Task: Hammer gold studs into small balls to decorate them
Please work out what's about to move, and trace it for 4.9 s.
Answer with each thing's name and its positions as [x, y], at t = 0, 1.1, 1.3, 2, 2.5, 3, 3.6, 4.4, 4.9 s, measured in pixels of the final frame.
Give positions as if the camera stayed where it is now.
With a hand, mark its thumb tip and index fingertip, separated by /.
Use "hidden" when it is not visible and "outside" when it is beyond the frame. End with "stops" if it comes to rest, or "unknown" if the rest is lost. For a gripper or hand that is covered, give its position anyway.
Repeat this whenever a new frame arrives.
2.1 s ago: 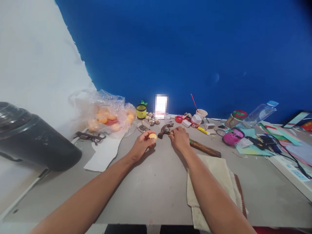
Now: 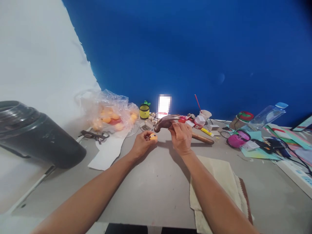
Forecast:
small orange ball with studs: [153, 137] [154, 135] [152, 135] hidden hidden hidden [156, 137] [153, 145] [150, 144]
claw hammer with wooden handle: [184, 131] [189, 134] [191, 138] [191, 143] stops
left hand: [157, 141]/[155, 136] [157, 137]/[154, 131] [157, 138]/[154, 131] [146, 127]/[145, 129] [146, 130]/[146, 131] [144, 127]/[145, 127] [158, 141]/[159, 137] [158, 142]/[157, 144] [156, 142]/[155, 146]
right hand: [169, 127]/[168, 123] [174, 126]/[173, 123] [174, 132]/[172, 129] [171, 132]/[171, 129] [171, 131]/[171, 130] [171, 131]/[170, 131] [157, 137]/[156, 139] [157, 142]/[158, 143] [157, 145]/[157, 145]

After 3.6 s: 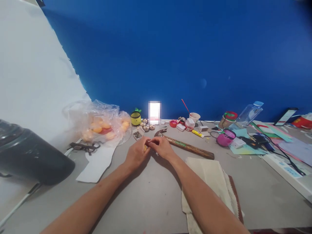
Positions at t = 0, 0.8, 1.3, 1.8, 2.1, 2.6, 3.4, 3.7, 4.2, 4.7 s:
small orange ball with studs: [147, 143] [145, 151] [142, 151] [144, 147] [146, 146] [146, 145] [147, 146] stops
left hand: [150, 147]/[151, 143] [150, 148]/[149, 150] [148, 148]/[148, 152] [145, 150]/[149, 144] [148, 148]/[149, 142] [148, 149]/[149, 142] [149, 150]/[150, 144] [149, 149]/[151, 141] [152, 150]/[153, 144] [152, 151]/[153, 145]
right hand: [148, 143]/[148, 145] [149, 148]/[150, 149] [148, 151]/[149, 151] [150, 145]/[153, 146] [151, 143]/[154, 143] [151, 143]/[154, 144] [151, 144]/[154, 145] [151, 144]/[153, 144] [149, 146]/[152, 146] [150, 147]/[152, 148]

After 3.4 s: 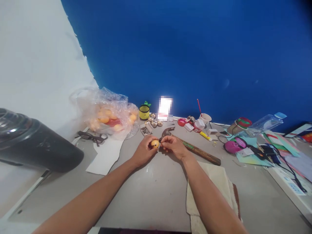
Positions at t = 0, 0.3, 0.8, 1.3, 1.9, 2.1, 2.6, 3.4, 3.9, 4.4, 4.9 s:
left hand: [157, 149]/[159, 142] [157, 148]/[159, 139] [159, 149]/[161, 143] [160, 149]/[161, 144] [160, 150]/[161, 144] [161, 150]/[161, 145] [161, 150]/[161, 145] [161, 150]/[160, 146] [160, 150]/[160, 148] [161, 151]/[162, 147] [160, 151]/[162, 146]

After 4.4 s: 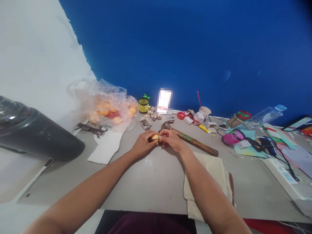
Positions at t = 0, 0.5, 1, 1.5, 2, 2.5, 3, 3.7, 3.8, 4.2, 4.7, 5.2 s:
small orange ball with studs: [155, 138] [155, 138] [154, 136] [150, 133] [151, 135] [151, 137] [151, 134] [152, 133] [152, 134] [150, 133] [152, 134] [155, 134]
claw hammer with wooden handle: [187, 138] [187, 138] [188, 140] [187, 135] [183, 129] [182, 132] [185, 131] [190, 137] [190, 139] [189, 142] stops
left hand: [159, 142]/[160, 138] [158, 142]/[161, 138] [156, 137]/[159, 136] [153, 137]/[153, 129] [153, 137]/[154, 132] [154, 139]/[155, 134] [155, 138]/[154, 133] [155, 138]/[154, 130] [155, 138]/[154, 130] [152, 135]/[155, 132] [158, 135]/[155, 127] [155, 132]/[156, 130]
right hand: [157, 138]/[159, 138] [156, 137]/[160, 137] [169, 128]/[170, 126] [169, 127]/[170, 125] [167, 126]/[166, 124] [166, 126]/[165, 122] [167, 126]/[165, 121] [171, 127]/[171, 120] [171, 129]/[170, 123] [168, 130]/[167, 126] [152, 139]/[150, 132] [153, 136]/[150, 128]

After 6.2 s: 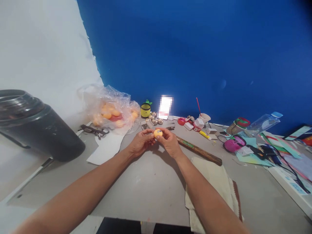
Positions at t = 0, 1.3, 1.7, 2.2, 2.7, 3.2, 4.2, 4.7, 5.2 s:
small orange ball with studs: [158, 133] [154, 138] [154, 138] [154, 139] hidden hidden hidden hidden hidden
left hand: [156, 135]/[156, 132] [158, 138]/[158, 133] [159, 140]/[158, 133] [161, 142]/[160, 135] [144, 126]/[145, 128] [147, 130]/[147, 130] [156, 134]/[154, 135] [156, 136]/[152, 136] [152, 129]/[150, 128]
right hand: [155, 137]/[155, 130] [155, 141]/[152, 138] [155, 143]/[150, 138] [155, 143]/[152, 139] [156, 139]/[156, 134] [158, 138]/[157, 136] [156, 135]/[155, 134] [154, 139]/[153, 135] [158, 136]/[156, 135]

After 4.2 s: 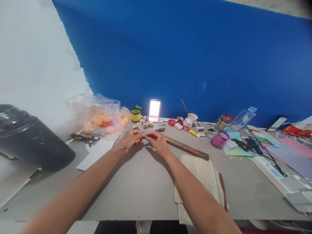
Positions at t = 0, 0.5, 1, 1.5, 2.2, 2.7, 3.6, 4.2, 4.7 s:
left hand: [145, 136]/[143, 138] [146, 138]/[142, 139] [142, 132]/[139, 132] [137, 126]/[137, 126] [146, 145]/[147, 136] [147, 144]/[147, 137] [148, 146]/[148, 139] [148, 147]/[149, 140] [148, 148]/[149, 142]
right hand: [145, 138]/[145, 137] [144, 141]/[143, 138] [147, 138]/[147, 138] [150, 135]/[151, 135] [149, 137]/[152, 137] [149, 138]/[151, 138] [149, 139]/[151, 139] [146, 142]/[148, 141] [145, 143]/[148, 143]

